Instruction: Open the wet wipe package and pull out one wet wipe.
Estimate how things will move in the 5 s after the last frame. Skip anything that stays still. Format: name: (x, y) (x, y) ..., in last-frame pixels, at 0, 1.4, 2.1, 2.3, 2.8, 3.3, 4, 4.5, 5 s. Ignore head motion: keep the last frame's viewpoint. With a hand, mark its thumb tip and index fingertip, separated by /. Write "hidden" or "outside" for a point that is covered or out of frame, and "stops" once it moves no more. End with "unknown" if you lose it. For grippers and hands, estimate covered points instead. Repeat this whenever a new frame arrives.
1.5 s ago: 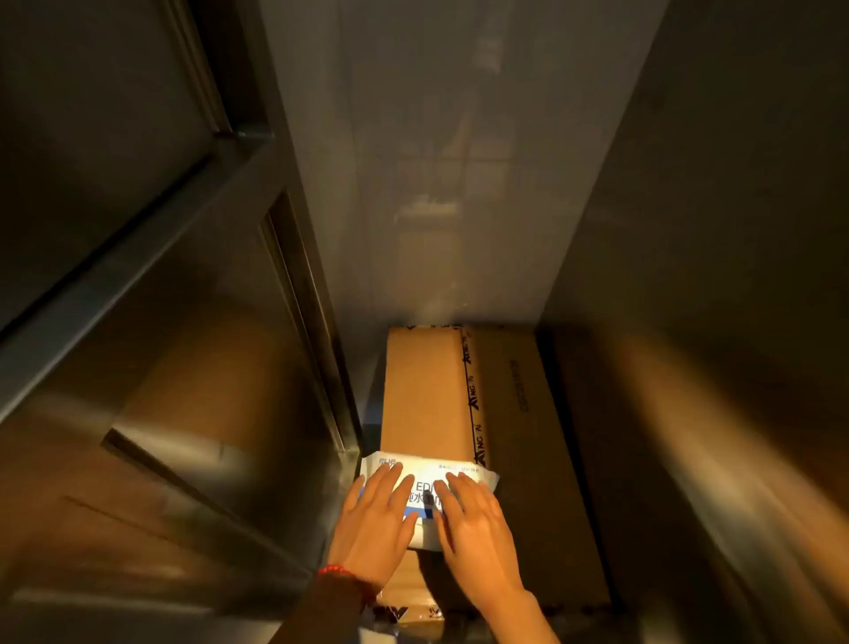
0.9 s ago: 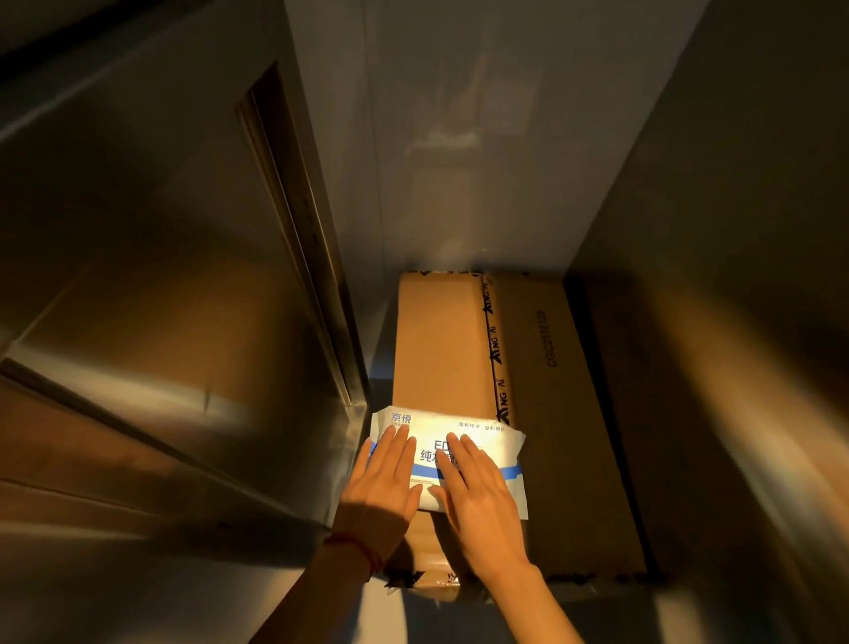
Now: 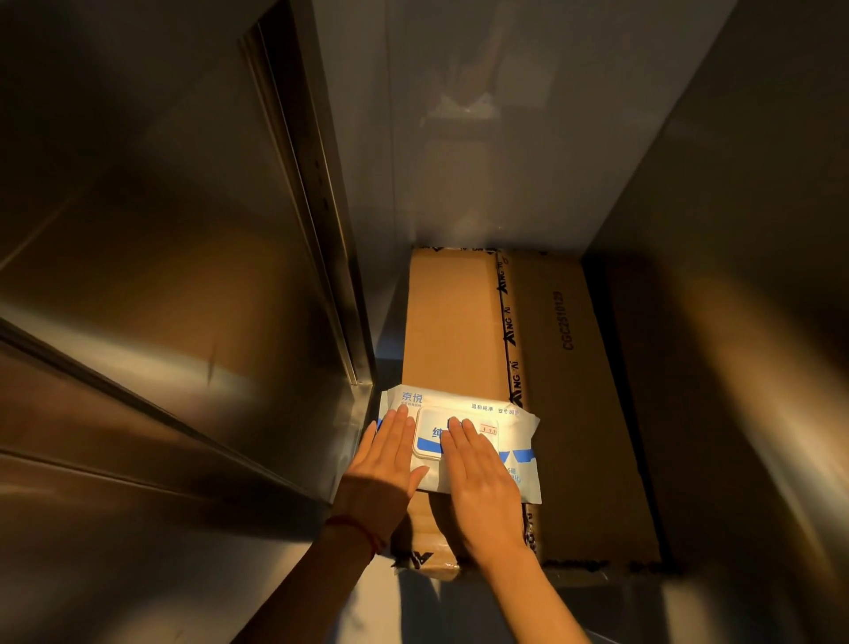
left hand: (413, 501)/(403, 443) (426, 453)/(413, 401) (418, 507)/(408, 450) (418, 505)/(408, 449) (424, 489)/(409, 428) (447, 454)/(432, 389) stops
right hand: (447, 521)/(449, 452) (451, 443)/(457, 384) (422, 418)/(447, 367) (423, 425)/(443, 372) (426, 428)/(444, 379) (429, 433)/(444, 382) (431, 435)/(435, 403) (428, 433)/(437, 414) (433, 483)/(440, 440)

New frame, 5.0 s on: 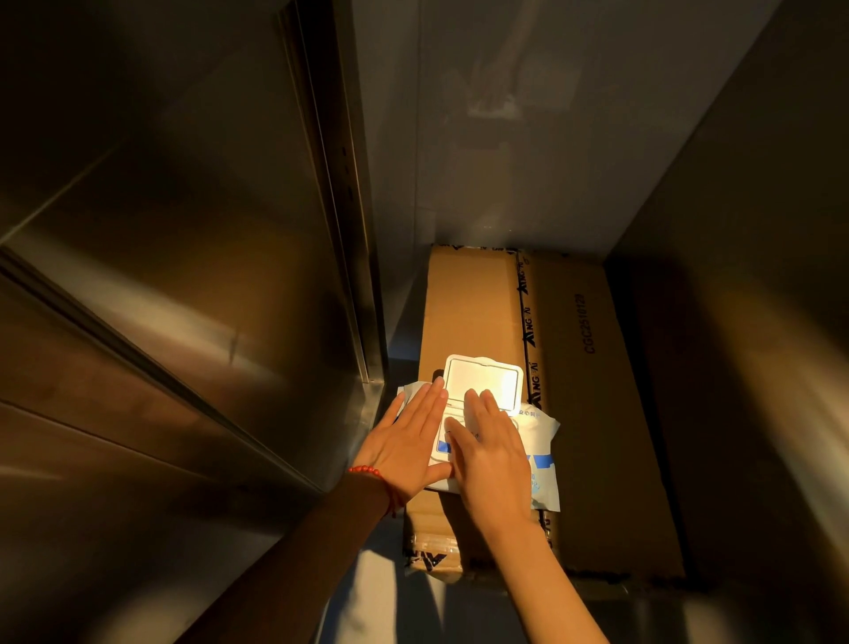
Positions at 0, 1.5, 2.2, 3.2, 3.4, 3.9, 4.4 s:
right hand: (448, 483)/(457, 439) (443, 467)/(458, 439) (444, 447)/(459, 438) (445, 475)/(463, 437) (449, 467)/(466, 436) (444, 476)/(460, 438) (444, 472)/(461, 438)

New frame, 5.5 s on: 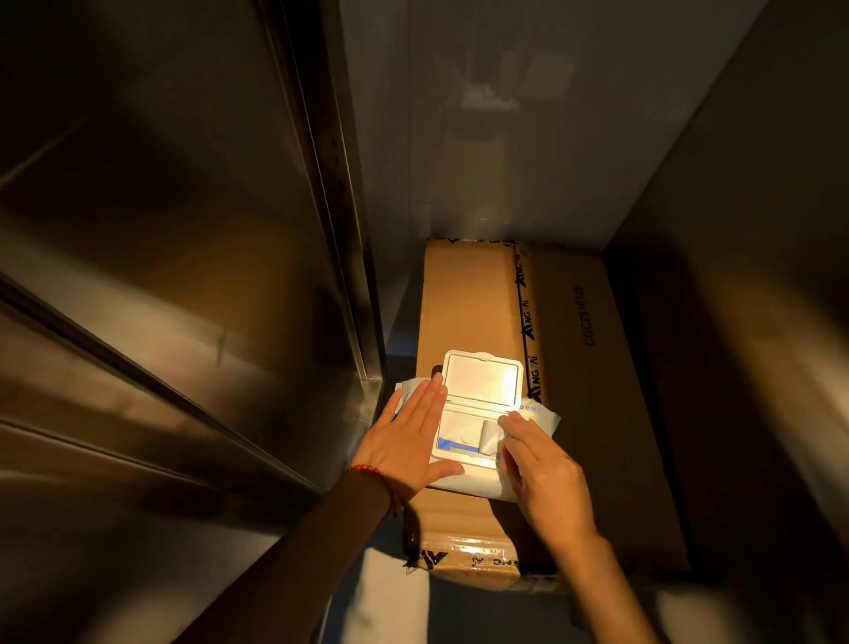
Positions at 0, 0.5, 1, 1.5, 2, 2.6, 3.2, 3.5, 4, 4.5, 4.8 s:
right hand: (500, 478)/(506, 441) (515, 435)/(510, 428) (521, 428)/(514, 426) (548, 443)/(540, 428) (549, 444)/(541, 432) (554, 488)/(536, 453) (544, 463)/(529, 439) (513, 470)/(500, 432) (486, 487)/(476, 440) (485, 488)/(483, 442) (488, 489)/(489, 439)

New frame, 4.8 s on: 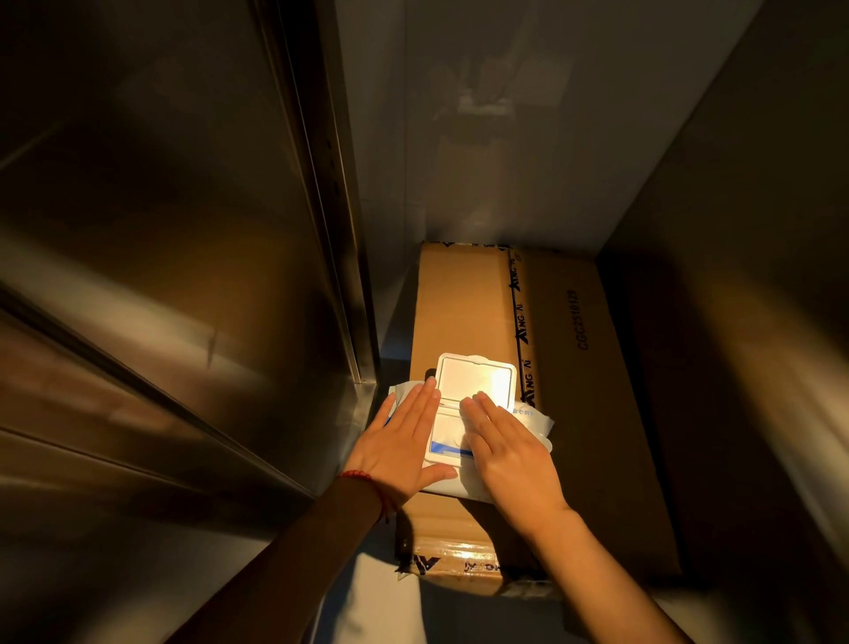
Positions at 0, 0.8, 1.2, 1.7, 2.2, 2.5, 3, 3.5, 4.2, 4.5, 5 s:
right hand: (481, 493)/(481, 444) (492, 472)/(490, 430) (487, 494)/(487, 449) (483, 490)/(489, 438) (489, 485)/(492, 431) (488, 476)/(490, 420) (484, 481)/(485, 436) (473, 479)/(484, 433) (464, 484)/(476, 445) (463, 479)/(475, 439) (456, 485)/(466, 445)

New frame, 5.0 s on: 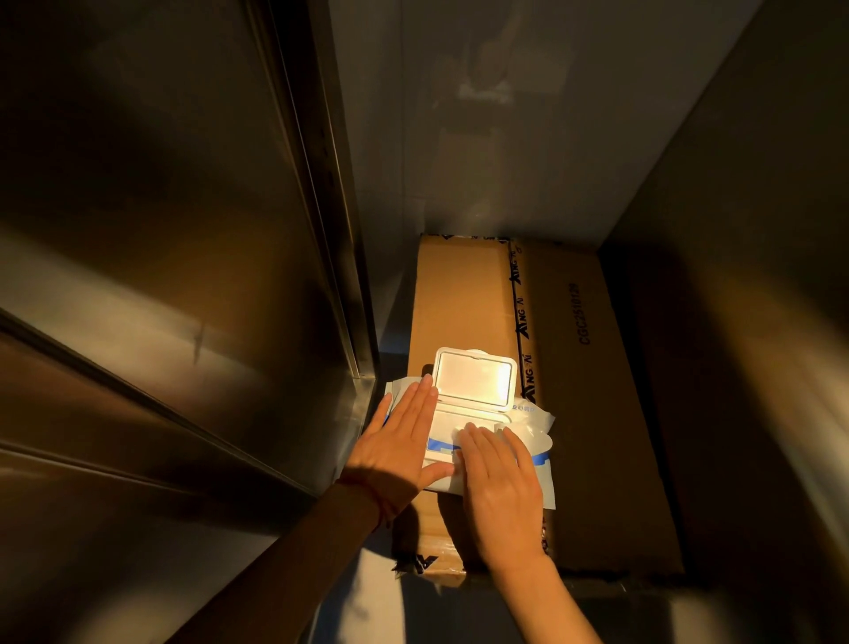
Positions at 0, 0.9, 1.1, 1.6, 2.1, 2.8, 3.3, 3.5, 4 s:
white wet wipe: (471, 433) (467, 437) (466, 436) (463, 433) (456, 426) (456, 422) (459, 418) (460, 418) (464, 409)
right hand: (456, 483)/(466, 442) (453, 483)/(465, 448) (453, 487)/(464, 447) (452, 487)/(462, 443) (455, 472)/(462, 423) (465, 436)/(468, 402) (474, 423)/(477, 391) (479, 409)/(480, 385) (478, 404)/(486, 373)

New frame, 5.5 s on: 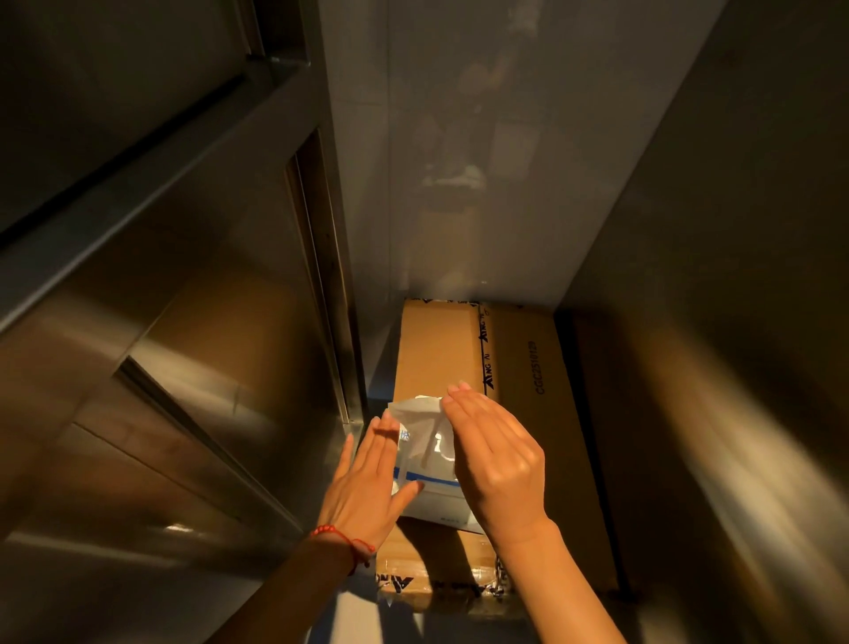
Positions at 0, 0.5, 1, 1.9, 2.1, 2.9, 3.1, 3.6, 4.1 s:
white wet wipe: (426, 433) (432, 434) (453, 432) (489, 493) (493, 537) outside outside outside outside
left hand: (418, 467)/(392, 406) (429, 466)/(391, 401) (433, 493)/(387, 383) (482, 479)/(489, 408) (472, 558)/(484, 496) outside/(475, 537) outside/(444, 531) outside/(437, 622) outside
right hand: (450, 414)/(448, 395) (456, 432)/(458, 393) (485, 445)/(487, 393) (496, 535)/(500, 476) (502, 603)/(508, 524) outside/(553, 616) outside/(561, 636) outside outside

